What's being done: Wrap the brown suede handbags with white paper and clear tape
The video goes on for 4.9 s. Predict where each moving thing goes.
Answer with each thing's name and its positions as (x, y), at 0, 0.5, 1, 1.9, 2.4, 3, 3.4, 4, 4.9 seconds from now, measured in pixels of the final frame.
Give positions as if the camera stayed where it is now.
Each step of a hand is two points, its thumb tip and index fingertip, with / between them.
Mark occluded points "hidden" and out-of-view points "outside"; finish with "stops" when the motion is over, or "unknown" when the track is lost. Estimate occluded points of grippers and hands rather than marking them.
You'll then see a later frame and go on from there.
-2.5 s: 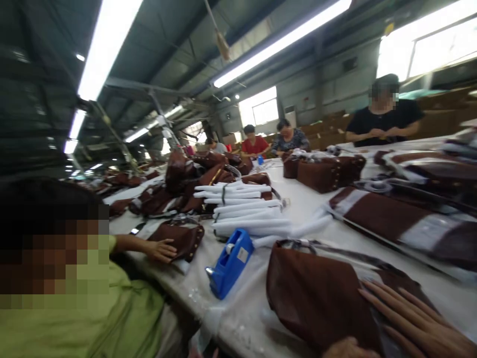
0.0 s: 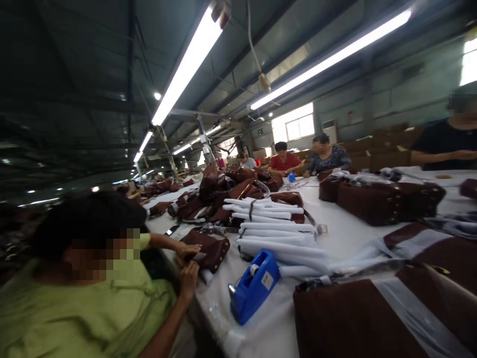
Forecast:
brown suede handbag: (380, 318) outside (400, 331) (393, 327) (381, 292) outside outside outside outside
left hand: (224, 274)/(234, 264) outside outside outside/(358, 347) (336, 327)/(326, 297) outside outside unknown

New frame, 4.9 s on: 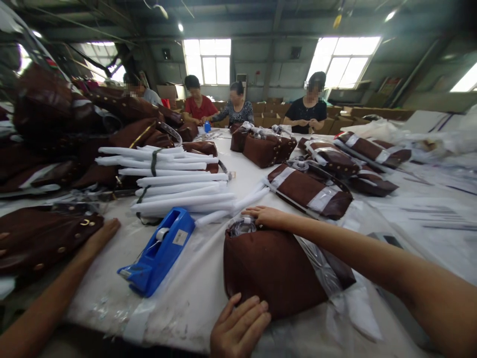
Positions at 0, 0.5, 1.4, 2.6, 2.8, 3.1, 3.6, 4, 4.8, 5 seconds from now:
brown suede handbag: (283, 266) (308, 275) (321, 287) (328, 281) (332, 283) (330, 279) (327, 277) (327, 277) (338, 280) (332, 285)
white paper strip: hidden (262, 205) (281, 232) (285, 250) (281, 253) (280, 258) (284, 262) (285, 269) (283, 258) (282, 264)
left hand: (259, 327)/(271, 318) (278, 330)/(288, 325) (296, 337)/(310, 332) (296, 333)/(309, 332) (296, 333)/(310, 332) (293, 329)/(309, 327) (286, 323)/(298, 321) (283, 321)/(302, 312) (287, 308)/(312, 297) (287, 321)/(310, 314)
right hand: (260, 228)/(260, 233) (261, 218)/(259, 216) (282, 241)/(282, 244) (300, 295)/(288, 256) (300, 271)/(284, 265) (304, 279)/(286, 276) (314, 322)/(298, 315) outside/(322, 346) outside outside

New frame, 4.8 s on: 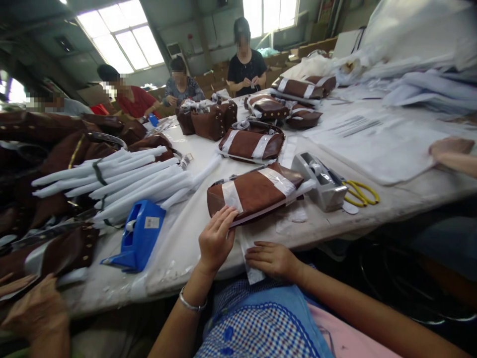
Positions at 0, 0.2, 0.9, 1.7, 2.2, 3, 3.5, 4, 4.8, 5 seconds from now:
white paper strip: (233, 201) (234, 205) (234, 208) (235, 209) (233, 207) (233, 206) (234, 211) stops
left hand: (229, 226)/(238, 211) (233, 234)/(243, 222) (236, 240)/(243, 230) (236, 243)/(240, 232) (236, 228)/(228, 212) (235, 224)/(219, 206) (236, 221)/(216, 201) (235, 219)/(218, 201) stops
right hand: (257, 266)/(248, 265) (257, 268)/(249, 267) (254, 244)/(245, 243) (247, 233)/(245, 232) (245, 228)/(245, 230) (245, 218)/(244, 210) (254, 213)/(254, 208) (332, 176)/(328, 184) (347, 204)/(345, 206) (359, 214)/(350, 210)

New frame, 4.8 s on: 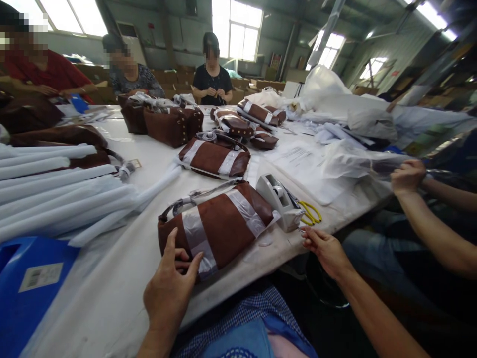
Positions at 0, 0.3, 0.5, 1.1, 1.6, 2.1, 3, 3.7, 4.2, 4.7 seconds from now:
brown suede handbag: (216, 229) (216, 227) (220, 227) (223, 224) (224, 222) (227, 226) (223, 222) (235, 228) (227, 233) (206, 235)
white paper strip: (198, 240) (198, 240) (200, 240) (204, 228) (201, 219) (210, 247) (199, 235) (213, 247) (200, 258) (176, 262)
piece of clear tape: (302, 229) (304, 229) (285, 244) (196, 250) (192, 246) hidden hidden hidden hidden hidden
left hand: (198, 252)/(173, 230) (199, 251)/(174, 229) (199, 252)/(174, 227) (197, 252)/(174, 225) (199, 258)/(181, 229) (199, 262)/(182, 231) (203, 275)/(204, 249) (186, 286)/(133, 268) (147, 273)/(125, 244) (124, 258)/(94, 233)
right hand: (306, 228)/(302, 228) (314, 237)/(306, 232) (298, 247)/(286, 247) (204, 259)/(210, 253) (201, 252)/(202, 248) unknown

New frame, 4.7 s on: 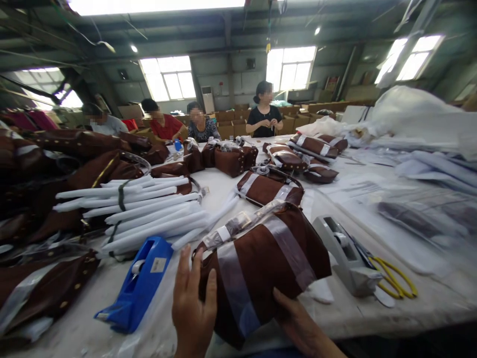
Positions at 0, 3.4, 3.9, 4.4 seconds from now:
brown suede handbag: (261, 268) (299, 140) stops
brown suede handbag: (235, 160) (236, 166) (232, 160) (225, 153)
white paper strip: (236, 286) (305, 140) stops
right hand: (276, 290)/(266, 273) (243, 168)/(241, 157) (225, 135)/(226, 138) (222, 94)/(221, 102)

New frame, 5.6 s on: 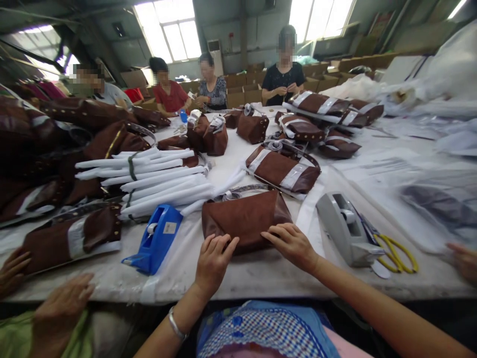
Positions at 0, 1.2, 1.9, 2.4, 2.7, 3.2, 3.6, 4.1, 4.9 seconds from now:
left hand: (228, 248)/(237, 237) (230, 249)/(246, 242) (229, 254)/(245, 248) (235, 260)/(247, 252) (238, 266)/(249, 256) (234, 236)/(222, 217) (235, 242)/(222, 223) (235, 241)/(227, 223) (239, 242)/(237, 225)
right hand: (274, 238)/(261, 232) (275, 236)/(263, 236) (282, 239)/(272, 237) (256, 247)/(247, 232) (248, 246)/(238, 233) (248, 242)/(238, 229) (248, 242)/(238, 228) (247, 245)/(239, 229) (251, 236)/(253, 211)

